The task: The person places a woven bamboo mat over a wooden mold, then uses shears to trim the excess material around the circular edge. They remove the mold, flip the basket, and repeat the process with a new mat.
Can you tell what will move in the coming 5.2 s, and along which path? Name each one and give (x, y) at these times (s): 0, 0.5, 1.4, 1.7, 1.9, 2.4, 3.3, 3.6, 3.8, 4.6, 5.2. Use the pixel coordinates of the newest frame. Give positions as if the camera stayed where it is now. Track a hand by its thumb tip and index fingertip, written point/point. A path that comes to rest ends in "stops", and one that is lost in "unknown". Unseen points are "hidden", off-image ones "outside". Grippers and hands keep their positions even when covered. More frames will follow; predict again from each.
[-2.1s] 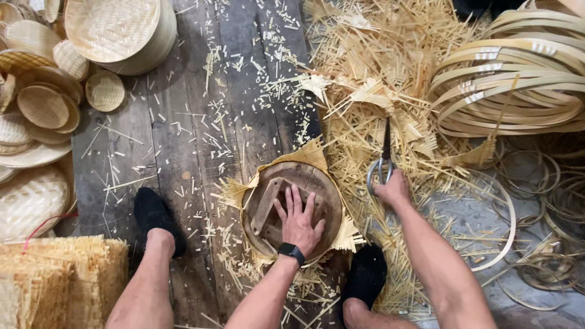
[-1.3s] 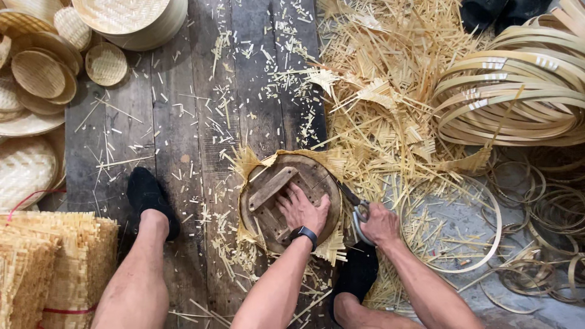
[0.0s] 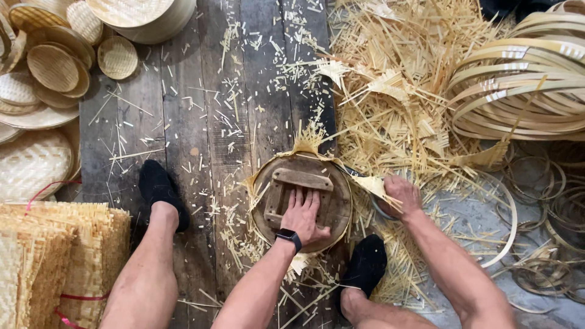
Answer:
metal shears: (370, 189) (365, 186) (362, 185) (354, 194) (363, 194) (365, 196) (364, 195) (349, 187) (358, 189) (359, 189) (362, 194)
left hand: (329, 234)/(313, 191) (316, 243)/(317, 197) (321, 222)/(296, 185) (325, 230)/(307, 189) (320, 237)/(314, 193) (309, 246)/(319, 205) (328, 231)/(303, 197) (327, 238)/(307, 200) (325, 245)/(311, 204) (303, 253)/(309, 214) (322, 230)/(304, 189)
right hand: (377, 193)/(387, 183) (368, 188)/(379, 181) (369, 198)/(383, 188) (355, 190)/(365, 181) (367, 194)/(376, 189) (366, 190)/(374, 190) (366, 196)/(373, 189) (368, 185)/(369, 188) (370, 187)/(375, 190) (363, 191)/(371, 186) (364, 194)/(375, 190)

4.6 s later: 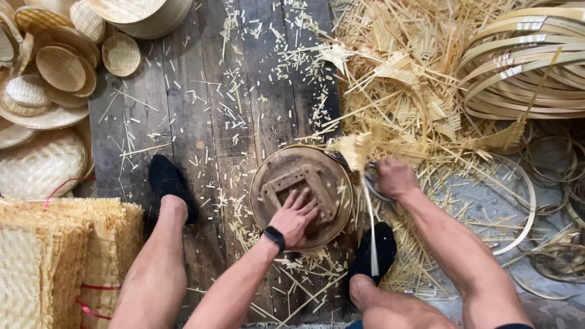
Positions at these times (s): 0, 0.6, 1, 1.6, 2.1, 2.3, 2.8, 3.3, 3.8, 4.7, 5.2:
round wooden mold: (301, 196) (300, 196) (299, 197) (299, 193) (308, 191) (306, 193) (303, 199) (300, 191) (303, 187) (307, 170) (324, 171)
metal shears: (368, 175) (371, 179) (367, 166) (397, 205) (400, 73) (382, 131) (384, 149) stops
round woven bamboo basket: (301, 196) (300, 196) (299, 197) (299, 193) (308, 191) (306, 193) (304, 199) (300, 191) (303, 187) (307, 171) (311, 157)
left hand: (311, 239)/(317, 201) (329, 216)/(310, 175) (326, 220)/(313, 177) (326, 217)/(312, 174) (329, 194)/(316, 168) (312, 155)/(306, 139) (322, 147)/(312, 147) (266, 150)/(258, 159) (255, 182)/(249, 189) (281, 209)/(275, 209) (288, 203)/(277, 183)
right hand: (373, 175)/(381, 170) (374, 179)/(386, 174) (371, 167)/(377, 164) (403, 210)/(407, 209) (394, 90)/(401, 96) (384, 148)/(390, 143) (347, 183)/(349, 183) (349, 196)/(353, 194) (349, 198)/(352, 197) (355, 188)/(361, 184) (322, 169)/(320, 148)

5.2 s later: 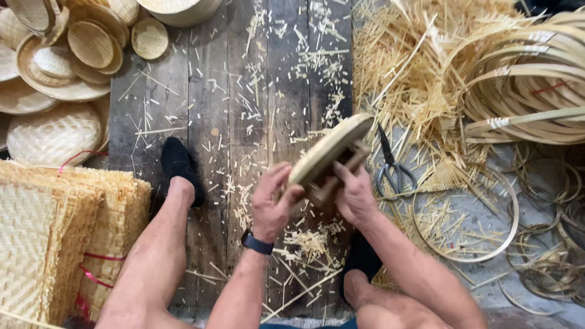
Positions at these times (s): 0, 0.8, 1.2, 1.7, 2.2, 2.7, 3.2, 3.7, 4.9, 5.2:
round wooden mold: (336, 164) (370, 223) (317, 168) (319, 169) (320, 167) (318, 168) (318, 171) (313, 203) (303, 159) (274, 161)
round woven bamboo basket: (327, 149) (295, 34) (283, 9) stops
square woven bamboo mat: (26, 251) (26, 251) (26, 251) outside outside outside (46, 231) (274, 110) (347, 170) (329, 162)
left hand: (299, 191)/(291, 172) (285, 113)/(279, 109) (127, 198)/(63, 167) (73, 272)/(21, 267) (54, 228)/(57, 233) (54, 220)/(60, 226) outside (186, 138)/(184, 150) (330, 208)/(335, 211) (286, 185)/(285, 180)
right hand: (334, 163)/(332, 148) (400, 222)/(382, 212) (367, 175)/(344, 165) (338, 206)/(331, 214) (342, 207)/(334, 222) (342, 211)/(333, 224) (342, 215)/(336, 225) (380, 191)/(376, 172) (319, 197)/(323, 172) (317, 198)/(325, 179)

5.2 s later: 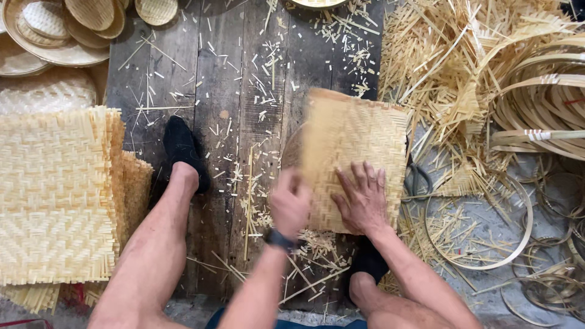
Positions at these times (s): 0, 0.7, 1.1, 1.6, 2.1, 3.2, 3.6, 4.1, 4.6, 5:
square woven bamboo mat: (355, 163) (327, 161) (328, 160) (344, 174) stops
thin bamboo hoop: (478, 219) (478, 219) (496, 231) (554, 198) (406, 192) (378, 216) (374, 185) (366, 181) (360, 182) (353, 166)
left hand: (303, 182)/(303, 177) (277, 166)/(259, 152) (278, 161)/(246, 140) (357, 171)/(351, 158) (315, 146)/(325, 163) (308, 146)/(302, 165) (283, 136)/(304, 147) (284, 137)/(293, 149) (281, 139)/(283, 156) (270, 142)/(280, 157)
right hand: (332, 198)/(341, 178) (425, 186)/(432, 183) (465, 249)/(464, 246) outside (521, 176)/(497, 193) (479, 183)/(465, 203) (397, 268)/(398, 258) (462, 142)/(434, 158) (461, 140)/(448, 163) (449, 144)/(432, 161)

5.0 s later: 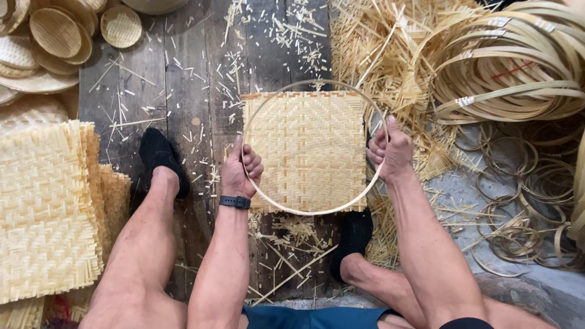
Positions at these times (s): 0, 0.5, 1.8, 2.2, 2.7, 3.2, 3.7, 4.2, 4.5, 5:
square woven bamboo mat: (305, 152) (305, 152) (305, 152) (305, 152) (308, 125) (306, 122) (311, 140) (309, 153) stops
thin bamboo hoop: (314, 147) (309, 158) (305, 155) (306, 156) (315, 151) (311, 154) (310, 159) (307, 165) stops
left hand: (235, 137)/(246, 150) (253, 158)/(251, 159) (254, 162)/(249, 161) (256, 161)/(251, 161) (301, 96)/(300, 94) (298, 98)/(301, 96) (305, 98)/(294, 109) (303, 101)/(292, 112) (303, 100)/(294, 111) (286, 91)/(287, 97)
right hand: (392, 116)/(381, 133) (360, 150)/(360, 137) (355, 148)/(359, 145) (355, 147)/(358, 143) (288, 199)/(285, 167) (286, 161)/(281, 146) (320, 92)/(321, 96) (341, 107)/(341, 123) (341, 113)/(340, 130) (286, 79)/(289, 97)

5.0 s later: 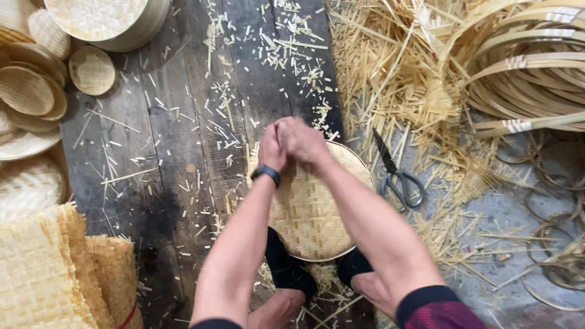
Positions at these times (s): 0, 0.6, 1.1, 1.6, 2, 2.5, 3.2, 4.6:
round wooden mold: hidden hidden hidden hidden (293, 189) (312, 216) (319, 217) (312, 207)
metal shears: (395, 175) (395, 175) (395, 175) (395, 175) (395, 175) (395, 175) (395, 175) (374, 187)
square woven bamboo mat: (315, 201) (315, 200) (303, 189) (297, 205) (291, 211) (312, 223) (318, 218) (312, 211)
thin bamboo hoop: (316, 201) (317, 199) (303, 191) (297, 209) (291, 228) (312, 220) (320, 219) (312, 210)
left hand: (281, 126)/(283, 127) (250, 166)/(262, 177) (220, 194)/(222, 195) (232, 201)/(240, 204) (201, 205)/(219, 194) (293, 221)/(259, 209) (294, 210)/(285, 190) (343, 223)/(337, 186)
right hand: (278, 122)/(285, 136) (256, 158)/(283, 158) (434, 223)/(449, 220) (351, 199)/(355, 197) (385, 182)/(370, 182) (333, 216)/(339, 186) (360, 195)/(359, 184) (373, 191)/(389, 184)

